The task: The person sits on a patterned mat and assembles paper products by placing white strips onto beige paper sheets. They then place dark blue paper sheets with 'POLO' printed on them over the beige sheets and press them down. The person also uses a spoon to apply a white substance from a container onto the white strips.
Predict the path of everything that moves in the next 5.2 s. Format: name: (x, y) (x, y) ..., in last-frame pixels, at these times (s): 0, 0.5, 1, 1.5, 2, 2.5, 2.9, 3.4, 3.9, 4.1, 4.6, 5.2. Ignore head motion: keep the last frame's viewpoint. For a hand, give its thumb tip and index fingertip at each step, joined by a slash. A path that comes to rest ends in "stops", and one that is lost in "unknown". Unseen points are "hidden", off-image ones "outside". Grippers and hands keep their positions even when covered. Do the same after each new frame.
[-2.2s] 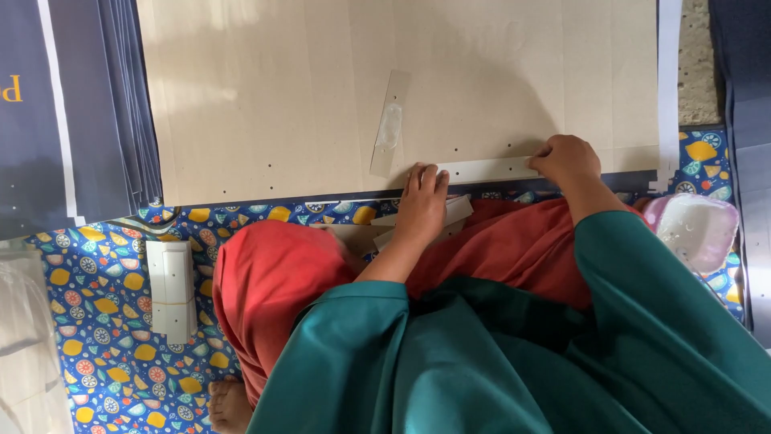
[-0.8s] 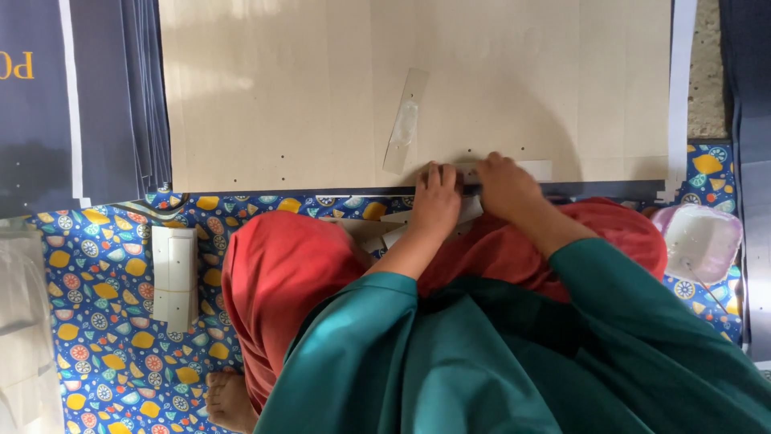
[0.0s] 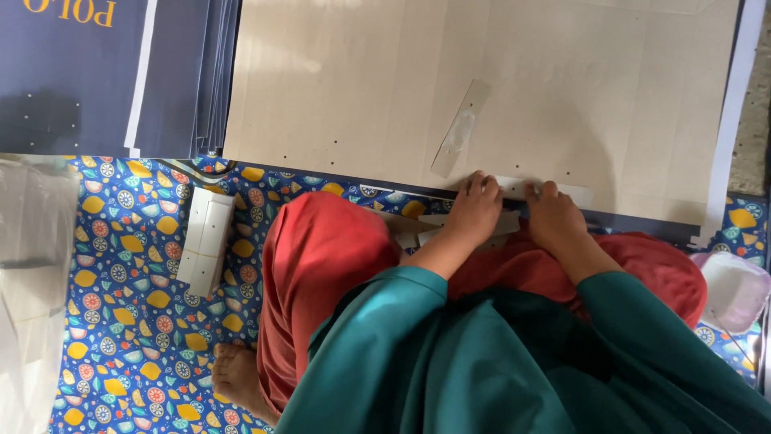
white cardboard strip with holes: (530, 190) (530, 187) (533, 191) (538, 188) (545, 191) (561, 194) stops
white cardboard strip with holes: (460, 129) (460, 129) (460, 129) (460, 132) (470, 130) (496, 117) (492, 116) (414, 152) (329, 163) stops
left hand: (493, 202)/(498, 188) (487, 213)/(498, 192) (486, 209)/(496, 196) (456, 177)/(447, 157) (453, 175)/(434, 145) (504, 185)/(502, 167) (501, 182)/(497, 170) (347, 141)/(366, 137) (277, 150)/(281, 142) (286, 158)/(283, 150) (293, 155)/(288, 148) (286, 157)/(268, 134)
right hand: (539, 211)/(531, 191) (566, 200)/(573, 191) (531, 213)/(523, 185) (529, 213)/(525, 183) (524, 187)/(516, 176) (511, 176)/(521, 162) (509, 175)/(519, 161) (476, 162)/(481, 143) (357, 168)/(357, 155) (355, 167)/(358, 158) stops

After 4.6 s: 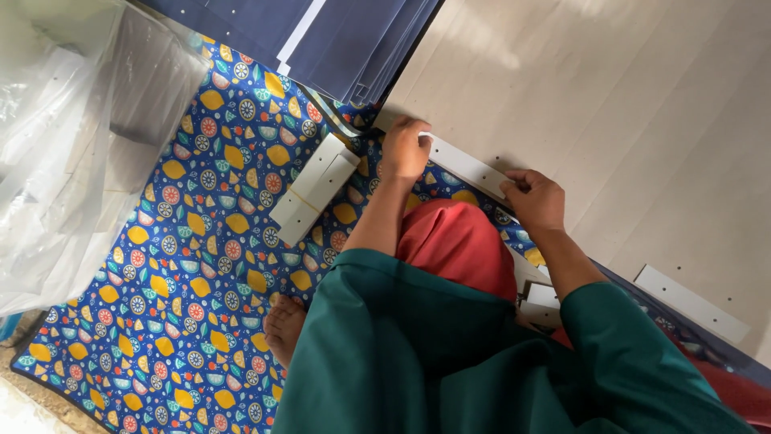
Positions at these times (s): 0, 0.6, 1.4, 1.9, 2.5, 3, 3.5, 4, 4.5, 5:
left hand: (429, 137)/(428, 128) (427, 138)/(423, 108) (425, 137)/(420, 106) (425, 138)/(418, 107) (426, 139)/(420, 110) (425, 138)/(419, 109) (425, 138)/(413, 108) (428, 139)/(415, 109) (426, 138)/(414, 108) (442, 140)/(430, 109)
right hand: (502, 185)/(506, 177) (501, 184)/(509, 178) (502, 202)/(497, 191) (505, 201)/(500, 185) (507, 201)/(501, 186) (504, 202)/(500, 187) (505, 202)/(500, 184) (508, 201)/(502, 183) (507, 199)/(501, 185) (562, 201)/(568, 178)

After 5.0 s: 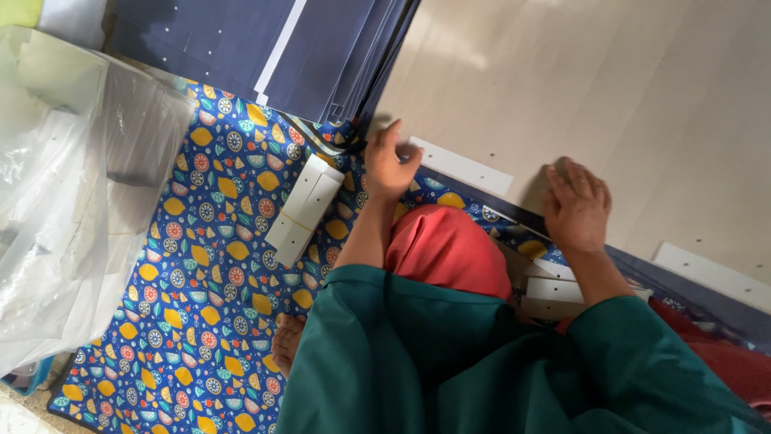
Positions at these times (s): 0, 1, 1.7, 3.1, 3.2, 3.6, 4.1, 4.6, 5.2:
white cardboard strip with holes: (460, 166) (485, 166) stops
left hand: (417, 148)/(400, 120) (442, 167)/(448, 152) (440, 168)/(450, 150) (449, 170)/(452, 150) (449, 171)/(452, 150) (445, 170)/(452, 152) (440, 170)/(451, 152) (442, 174)/(460, 154) (441, 170)/(460, 156)
right hand: (547, 193)/(548, 169) (531, 203)/(519, 187) (531, 203)/(521, 185) (531, 203)/(523, 186) (530, 203)/(523, 186) (530, 203)/(523, 186) (531, 203)/(523, 185) (531, 204)/(522, 185) (503, 202)/(506, 178)

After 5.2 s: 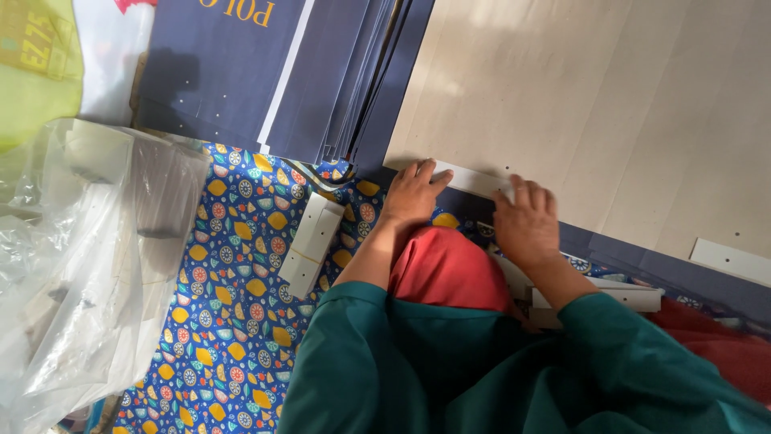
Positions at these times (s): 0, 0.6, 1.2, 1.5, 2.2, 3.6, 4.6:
white cardboard strip with holes: (736, 263) (736, 263) (736, 263) (736, 263) (736, 263) (736, 263) (759, 268)
white cardboard strip with holes: (475, 182) (478, 184) (484, 186) (484, 187) (489, 188) (484, 190) (491, 188)
beige and navy paper bag sheet: (605, 118) (605, 118) (605, 118) (605, 118) (605, 118) (605, 118) (702, 117)
left hand: (433, 191)/(449, 177) (459, 202)/(461, 174) (453, 197)/(468, 173) (451, 199)/(469, 171) (452, 205)/(474, 173) (442, 204)/(441, 188) (439, 187)/(443, 172)
right hand: (497, 215)/(496, 192) (488, 209)/(480, 195) (486, 216)/(480, 191) (503, 229)/(504, 197) (510, 227)/(510, 202) (514, 231)/(511, 202) (706, 253)/(717, 237)

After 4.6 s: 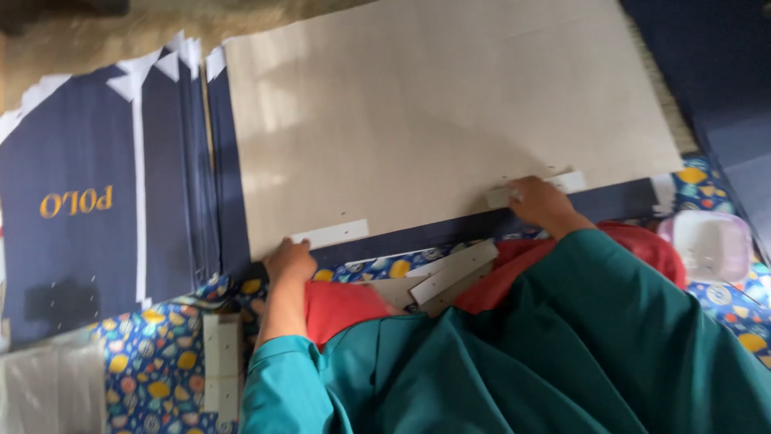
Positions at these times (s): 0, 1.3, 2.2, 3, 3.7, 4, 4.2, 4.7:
white cardboard strip with holes: (536, 189) (532, 188) (395, 203) (395, 203) (395, 203) (434, 221) (405, 228) hidden
white cardboard strip with holes: (329, 235) (234, 127) stops
beige and navy paper bag sheet: (446, 118) (467, 90) (421, 65) (416, 93) (425, 92) (462, 107) (449, 116) (392, 134)
left hand: (304, 255)/(306, 242) (421, 237)/(405, 205) (488, 245)/(489, 204) (488, 241)/(491, 205) (493, 225)/(484, 241) (508, 220)/(499, 220) (473, 211)/(467, 227) (338, 221)/(338, 227)
right hand: (506, 198)/(509, 183) (557, 158)/(561, 146) (528, 186)/(534, 157) (528, 190)/(536, 180) (561, 163)/(568, 145) (619, 168)/(618, 160) (594, 187)/(586, 177) (515, 236)/(497, 193)

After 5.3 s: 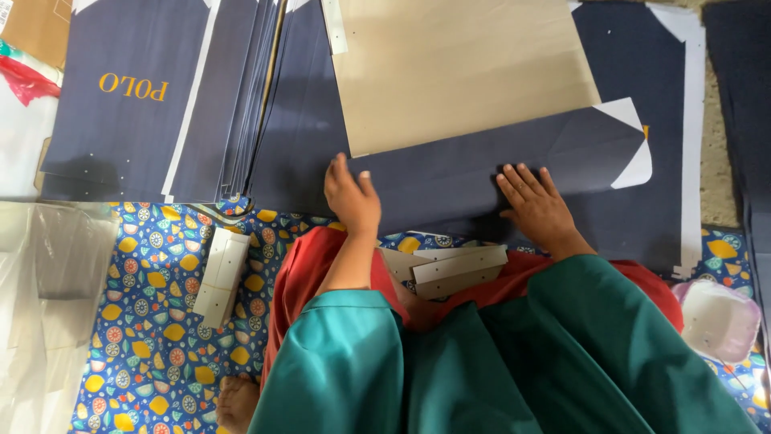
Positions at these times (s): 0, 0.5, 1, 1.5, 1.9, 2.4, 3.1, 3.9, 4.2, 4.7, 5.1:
beige and navy paper bag sheet: (467, 96) (468, 106) (466, 104) (470, 99) (475, 108) (471, 111) (472, 114) (465, 120) (470, 116) stops
left hand: (363, 174)/(339, 155) (439, 216)/(452, 187) (428, 211)/(428, 179) (424, 199)/(429, 178) (439, 207)/(429, 181) (415, 191)/(398, 170) (426, 204)/(400, 171) (427, 204)/(397, 170) (424, 203)/(397, 168) (419, 197)/(386, 166) (412, 199)/(380, 168)
right hand: (502, 214)/(498, 175) (513, 214)/(519, 168) (511, 209)/(512, 176) (513, 208)/(511, 183) (516, 212)/(512, 185) (509, 216)/(510, 187) (469, 205)/(487, 181) (622, 208)/(655, 183) (457, 235)/(469, 199) (434, 240)/(440, 204) (434, 241)/(436, 204)

